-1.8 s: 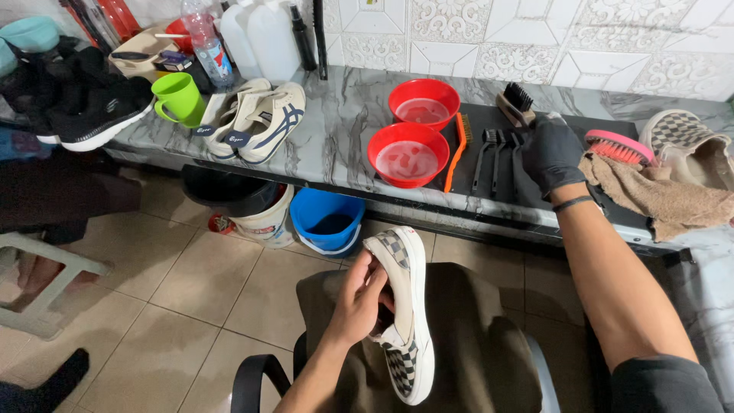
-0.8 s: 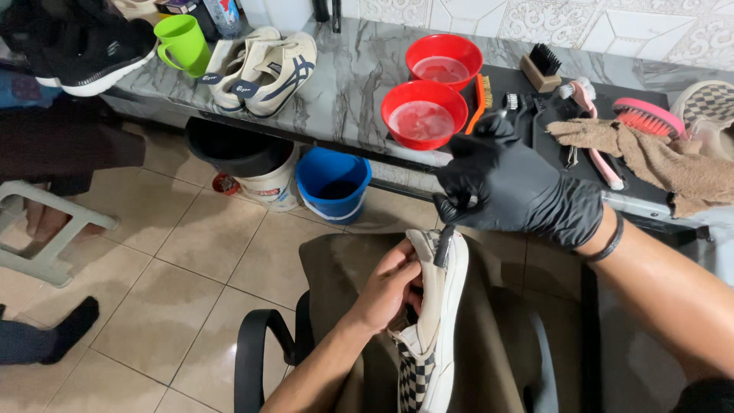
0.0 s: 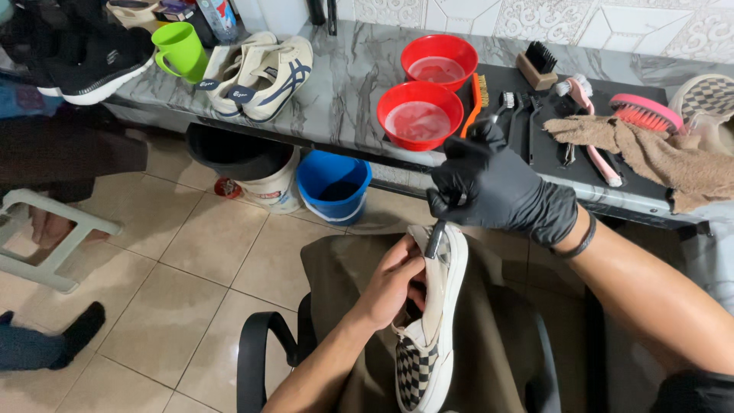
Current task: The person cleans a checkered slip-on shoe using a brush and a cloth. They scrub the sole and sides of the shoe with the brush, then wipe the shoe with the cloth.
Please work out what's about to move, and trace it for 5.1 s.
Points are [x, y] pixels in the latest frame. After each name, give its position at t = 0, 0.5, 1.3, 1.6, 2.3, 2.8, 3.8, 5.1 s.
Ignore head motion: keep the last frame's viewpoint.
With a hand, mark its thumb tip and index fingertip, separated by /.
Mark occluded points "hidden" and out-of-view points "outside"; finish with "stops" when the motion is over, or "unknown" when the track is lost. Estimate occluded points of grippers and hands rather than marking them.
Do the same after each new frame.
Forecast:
checkered slip-on shoe: [431, 319] [427, 316] [412, 294] [414, 289] [420, 274] [406, 258] [419, 277] [403, 281]
small black brush: [437, 234] [446, 237] [546, 105] [544, 114] [538, 137] stops
brown cloth: [651, 156] [651, 156] [651, 156] [695, 153] [546, 231] [436, 290] [451, 244] [659, 151]
left hand: [427, 265]/[439, 245] [426, 262]/[438, 241] [407, 250]/[418, 242] [402, 248]/[413, 238] [410, 241]/[421, 231] [402, 240]/[412, 212] [412, 255]/[424, 237] [391, 251]/[398, 231]
right hand: [434, 206]/[452, 201] [438, 213]/[456, 203] [549, 124]/[566, 95] [555, 123]/[581, 107] unknown

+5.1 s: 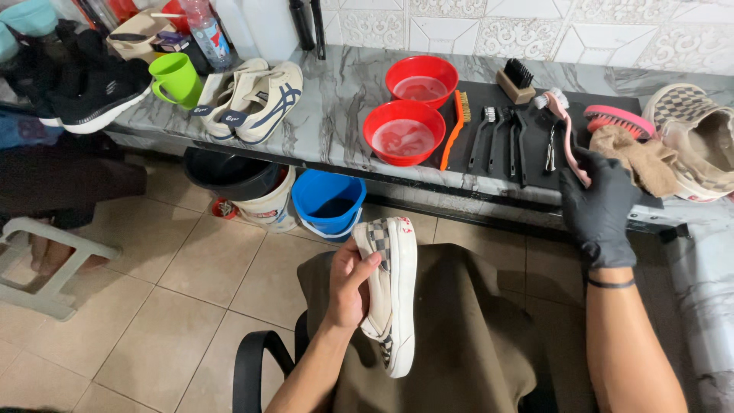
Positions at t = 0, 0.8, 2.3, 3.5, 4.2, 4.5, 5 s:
checkered slip-on shoe: [390, 295] [382, 295] [389, 314] [391, 312] [391, 317] stops
small black brush: [512, 150] [423, 139] [405, 262] [418, 243] [409, 260] [405, 270] [399, 301]
left hand: [377, 266]/[384, 246] [378, 258]/[376, 251] [394, 260]/[392, 256] [395, 251]/[393, 248] [388, 244]/[391, 242] [381, 242]/[385, 237] [385, 238]/[389, 234]
right hand: [566, 180]/[576, 156] [447, 142]/[450, 137] [408, 217]/[436, 231] [423, 207]/[449, 230] [411, 244]/[438, 250] [404, 258]/[432, 262] [401, 278]/[425, 274]

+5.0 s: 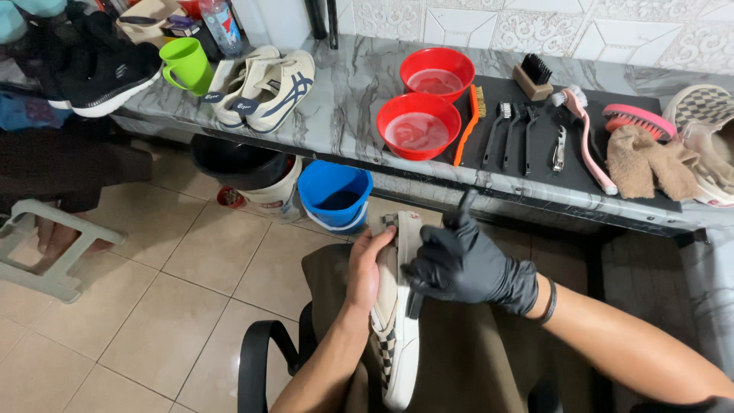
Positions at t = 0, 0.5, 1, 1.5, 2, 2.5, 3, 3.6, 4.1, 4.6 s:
checkered slip-on shoe: [397, 310] [400, 304] [397, 297] [400, 293] [419, 289] [379, 276] [412, 281] [498, 350] [716, 202] outside
small black brush: [416, 296] [429, 259] [559, 123] [536, 169] stops
brown cloth: [648, 164] [648, 164] [648, 164] [651, 150] [521, 259] [429, 323] [679, 160] [674, 190] stops
left hand: [398, 231]/[402, 228] [393, 234]/[395, 226] [393, 240]/[391, 227] [390, 240]/[392, 226] [411, 252]/[411, 233] [369, 243]/[368, 225] [418, 276]/[422, 270] [504, 361]/[479, 340] [395, 235]/[403, 223] [303, 313]/[291, 318]
right hand: [415, 272]/[439, 270] [428, 243]/[449, 253] [565, 149]/[572, 131] [675, 145]/[680, 161] [528, 250]/[531, 234] [423, 319]/[426, 308] [687, 157]/[721, 140] [520, 400]/[493, 323] [718, 315]/outside outside

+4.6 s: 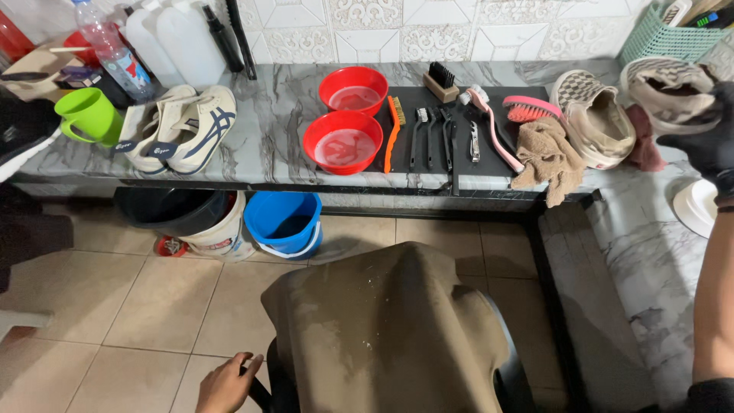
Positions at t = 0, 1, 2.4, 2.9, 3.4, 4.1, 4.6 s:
checkered slip-on shoe: [671, 94] [645, 121] [645, 121] [644, 89] [643, 55] [319, 252] [314, 272]
left hand: [263, 355]/[253, 364] [262, 355]/[248, 361] [257, 350]/[247, 353] [256, 349]/[247, 351] [280, 293]/[273, 280] [303, 242]/[294, 222] [284, 257]/[285, 236]
right hand: [637, 140]/[658, 104] [582, 170]/[608, 150] [579, 166]/[614, 143] unknown

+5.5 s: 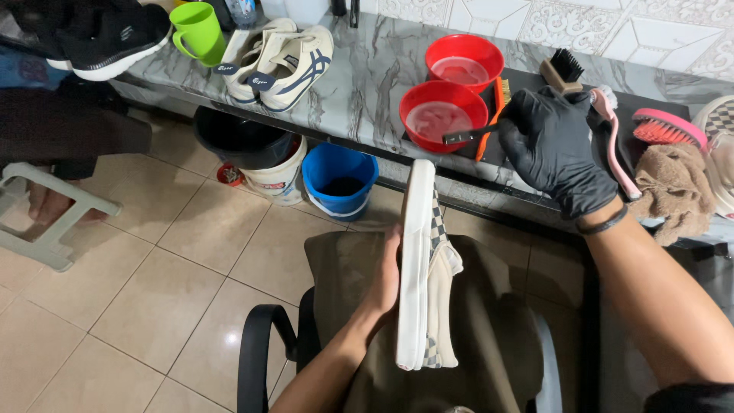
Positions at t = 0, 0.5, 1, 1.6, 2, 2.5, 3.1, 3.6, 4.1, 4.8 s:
checkered slip-on shoe: [425, 266] [445, 278] [444, 276] [442, 272] [436, 266] [440, 269] [428, 259] [428, 254] [431, 255] [437, 268]
small black brush: [470, 134] [463, 221] [445, 260] [445, 271] [435, 294] [444, 257] [440, 280] [434, 326] [429, 334] [449, 279]
left hand: [400, 229]/[413, 223] [427, 235]/[431, 236] [427, 235]/[430, 237] [427, 231]/[431, 233] [420, 229]/[427, 232] [425, 229]/[434, 238] [412, 220]/[425, 224] [414, 217]/[420, 216] [425, 215]/[419, 219] [416, 237]/[443, 246]
right hand: [499, 136]/[511, 128] [460, 215]/[486, 208] [448, 231]/[480, 225] [449, 239]/[473, 238] [437, 265]/[461, 272] [446, 247]/[473, 248] [441, 267]/[465, 267] [431, 293]/[455, 293] [430, 288]/[459, 292] [462, 251]/[488, 257]

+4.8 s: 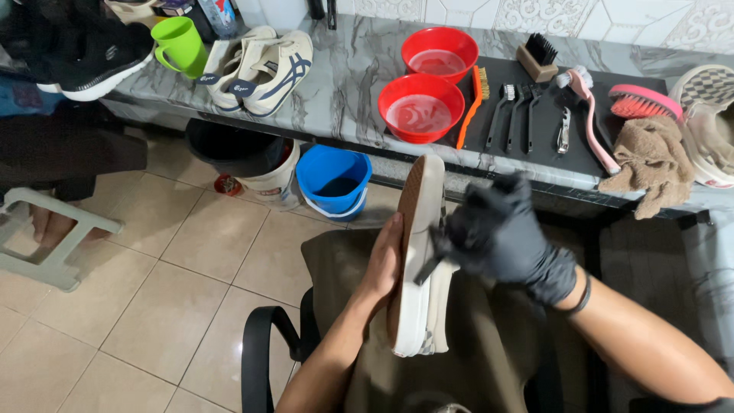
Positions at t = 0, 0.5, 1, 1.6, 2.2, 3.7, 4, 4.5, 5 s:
checkered slip-on shoe: [421, 257] [420, 265] [429, 269] [431, 271] [429, 270] [421, 276] [428, 279] [425, 276] [424, 274]
small black brush: [431, 265] [436, 259] [435, 259] [434, 253] [444, 222] [452, 109] [454, 170] [444, 185] [429, 239]
left hand: [399, 228]/[426, 235] [403, 235]/[427, 236] [413, 239]/[436, 239] [414, 239]/[432, 245] [415, 234]/[430, 239] [400, 246]/[423, 241] [411, 244]/[429, 248] [412, 241]/[427, 247] [411, 238]/[427, 238]
right hand: [442, 237]/[467, 241] [458, 222]/[485, 230] [441, 231]/[470, 243] [453, 212]/[481, 214] [455, 191]/[481, 205] [483, 114]/[486, 101] [450, 143]/[485, 150] [450, 164]/[476, 166] [438, 196]/[458, 201]

